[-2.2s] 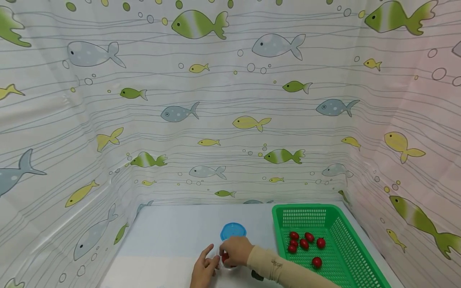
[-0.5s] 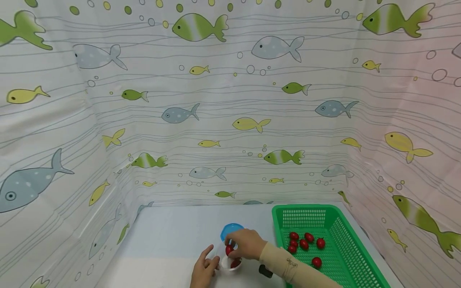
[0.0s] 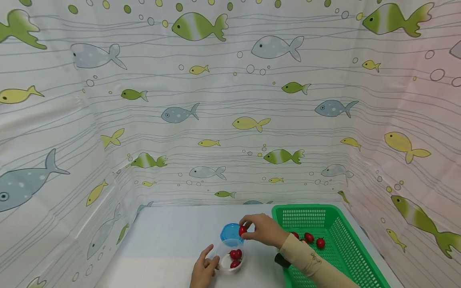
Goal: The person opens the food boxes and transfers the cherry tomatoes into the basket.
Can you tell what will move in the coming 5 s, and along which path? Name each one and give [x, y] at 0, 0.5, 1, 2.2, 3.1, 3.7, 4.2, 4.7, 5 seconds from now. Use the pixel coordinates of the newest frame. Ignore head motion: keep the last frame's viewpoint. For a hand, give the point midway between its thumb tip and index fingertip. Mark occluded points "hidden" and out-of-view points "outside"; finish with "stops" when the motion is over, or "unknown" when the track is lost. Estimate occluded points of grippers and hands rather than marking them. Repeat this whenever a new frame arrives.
red cherry tomato: [243, 231] [268, 219] [291, 231] [301, 251] hidden hidden hidden hidden hidden
right hand: [236, 234] [262, 222] [284, 233] [296, 250] [262, 235] [241, 242] [230, 245] [229, 247] [228, 252]

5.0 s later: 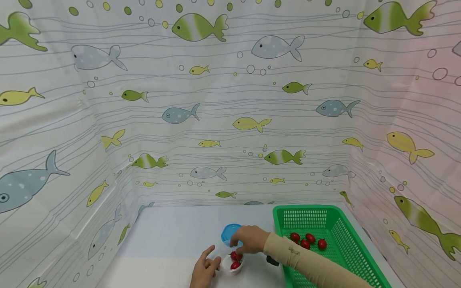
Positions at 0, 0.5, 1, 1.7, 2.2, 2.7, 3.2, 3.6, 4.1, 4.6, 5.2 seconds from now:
red cherry tomato: [239, 255] [239, 255] [238, 255] [237, 253] [248, 239] [270, 231] [285, 232] [293, 230] [308, 234] [310, 237] [315, 255]
right hand: [229, 253] [231, 262] [231, 263] [230, 257] [242, 242] [264, 233] [280, 232] [287, 231] [302, 237] [308, 240] [304, 235]

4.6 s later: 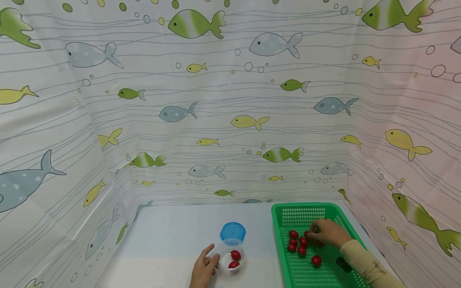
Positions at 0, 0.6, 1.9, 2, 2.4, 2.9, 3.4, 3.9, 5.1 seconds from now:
red cherry tomato: [308, 235] [313, 253] stops
right hand: [306, 238] [302, 233] [267, 225] [263, 225] [249, 228] [233, 236] [225, 247] [224, 258] [229, 263]

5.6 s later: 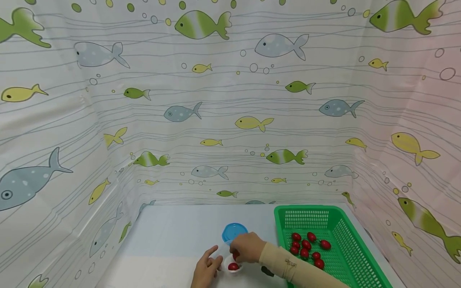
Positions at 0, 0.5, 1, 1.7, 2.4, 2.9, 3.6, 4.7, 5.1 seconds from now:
red cherry tomato: [236, 256] [237, 246] [245, 239] [259, 232] [277, 224] [293, 223] [311, 228] [312, 235] [313, 235]
right hand: [229, 261] [229, 251] [238, 243] [253, 234] [272, 227] [286, 226] [307, 230] [309, 242] [303, 239]

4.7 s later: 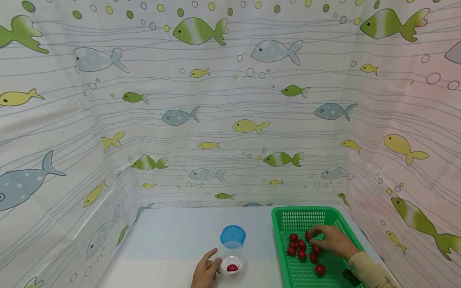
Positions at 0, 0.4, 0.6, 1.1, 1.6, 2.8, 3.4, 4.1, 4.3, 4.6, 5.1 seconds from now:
right hand: [306, 243] [300, 239] [296, 236] [281, 230] [265, 231] [228, 244] [225, 261] [226, 271] [225, 270] [225, 270] [223, 267]

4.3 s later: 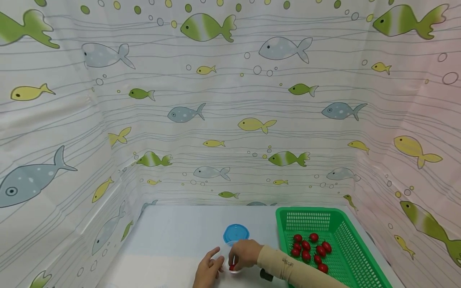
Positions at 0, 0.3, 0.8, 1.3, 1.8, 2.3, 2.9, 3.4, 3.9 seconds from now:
red cherry tomato: [233, 267] [232, 267] [231, 265] [234, 255] [244, 239] [256, 227] [280, 220] [297, 223] [310, 230]
right hand: [228, 271] [227, 271] [226, 268] [228, 258] [238, 244] [251, 229] [276, 222] [292, 225] [305, 233]

